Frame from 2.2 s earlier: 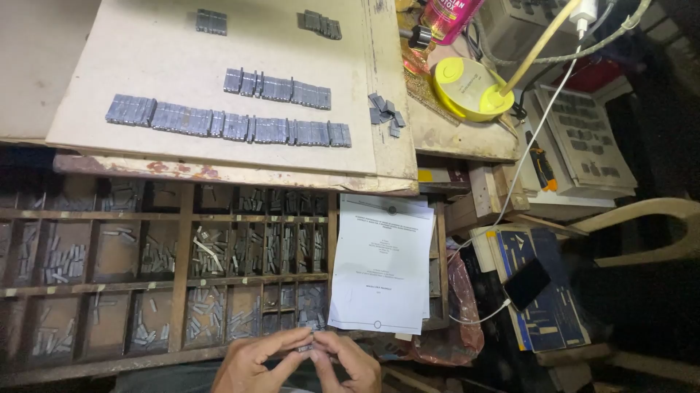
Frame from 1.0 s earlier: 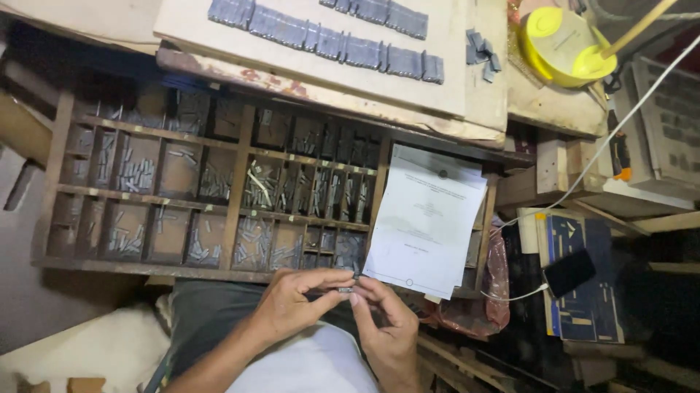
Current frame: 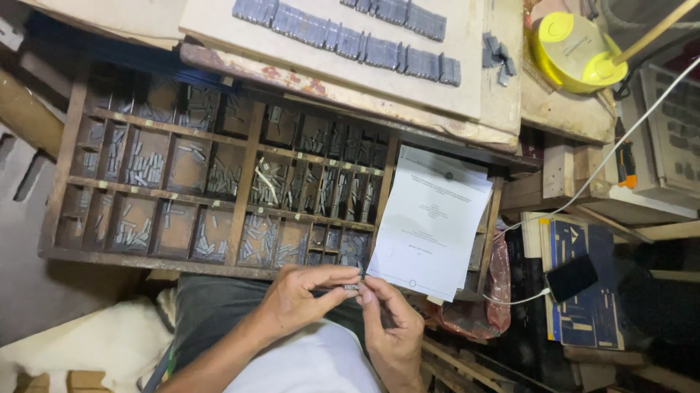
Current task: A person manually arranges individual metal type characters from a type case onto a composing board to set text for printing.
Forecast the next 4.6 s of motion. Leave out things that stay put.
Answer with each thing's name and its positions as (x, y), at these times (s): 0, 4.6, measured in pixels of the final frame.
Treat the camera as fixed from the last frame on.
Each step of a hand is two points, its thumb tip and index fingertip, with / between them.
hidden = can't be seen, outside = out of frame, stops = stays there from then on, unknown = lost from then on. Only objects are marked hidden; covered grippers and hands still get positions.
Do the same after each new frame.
short bunch of metal type: (352, 287) outside
left hand: (348, 293)/(356, 270) (239, 244)/(248, 222)
right hand: (366, 296)/(365, 279) outside

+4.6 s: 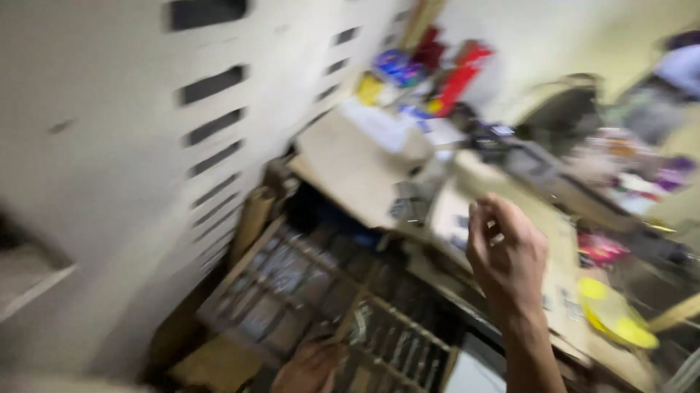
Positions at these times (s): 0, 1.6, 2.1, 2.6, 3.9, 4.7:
small metal type piece: hidden hidden (266, 249) (303, 292) (420, 376) (472, 228)
right hand: (466, 215)/(464, 213) (259, 279)/(263, 279) (260, 262)/(264, 264) (302, 293)/(302, 298) (430, 385)/(420, 378) (475, 232)/(481, 218)

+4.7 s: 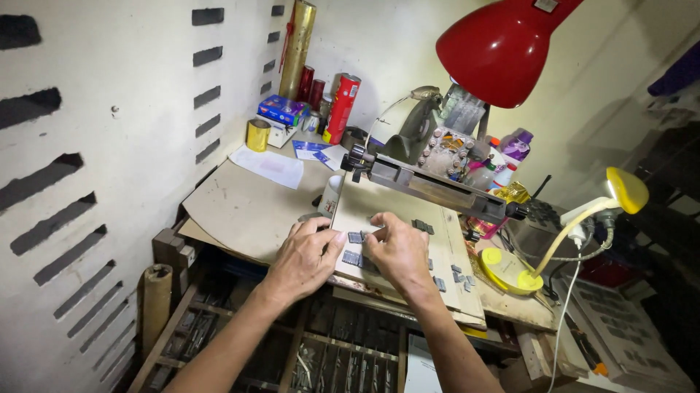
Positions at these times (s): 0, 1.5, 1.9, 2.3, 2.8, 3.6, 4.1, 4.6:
thin metal spacer: hidden hidden (472, 282) (387, 234) (364, 235) (366, 241) (369, 241) (384, 245)
right hand: (365, 240)/(369, 226) (438, 245)/(428, 234) (474, 285)/(468, 276) (387, 239)/(385, 233) (364, 231)/(365, 233) (371, 223)/(364, 220) (376, 222)/(365, 221) (418, 238)/(404, 238)

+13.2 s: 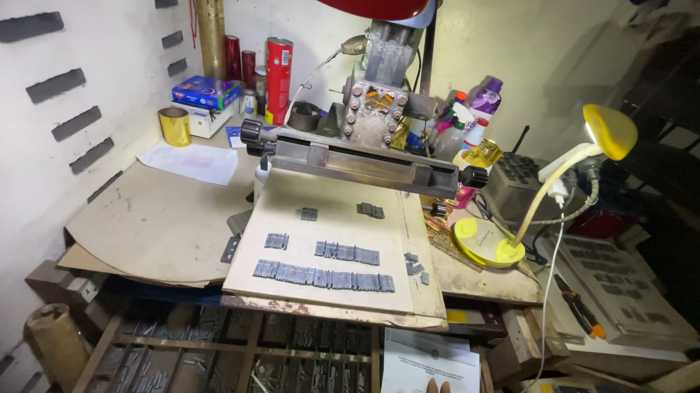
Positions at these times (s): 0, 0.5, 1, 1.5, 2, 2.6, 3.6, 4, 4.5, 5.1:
medium row of metal type: (347, 253) (347, 253) (347, 253) (347, 253) (347, 253) (347, 253) (320, 249) (318, 249) (321, 250) (324, 250)

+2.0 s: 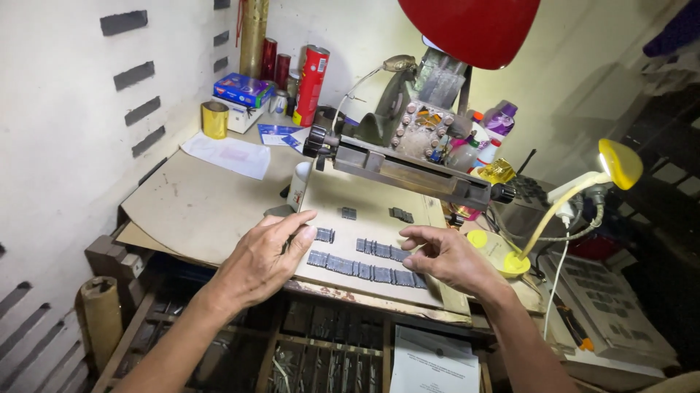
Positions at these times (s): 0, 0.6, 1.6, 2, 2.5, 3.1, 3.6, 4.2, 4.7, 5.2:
medium row of metal type: (383, 251) (383, 251) (356, 242) (353, 243) (356, 244) (358, 244) (365, 247) stops
left hand: (307, 232)/(315, 221) (310, 234)/(320, 224) (323, 248)/(337, 217) (320, 245)/(341, 215) (328, 246)/(349, 216) (331, 243)/(351, 218) (330, 243)/(348, 217) (337, 243)/(348, 228) (336, 244)/(347, 229) (332, 238)/(344, 226)
right hand: (408, 266)/(400, 234) (396, 260)/(387, 231) (382, 258)/(375, 227) (381, 258)/(374, 228) (383, 258)/(376, 228) (384, 257)/(378, 228) (397, 255)/(381, 228) (389, 249)/(377, 238) (396, 241)/(375, 240) (384, 253)/(373, 242)

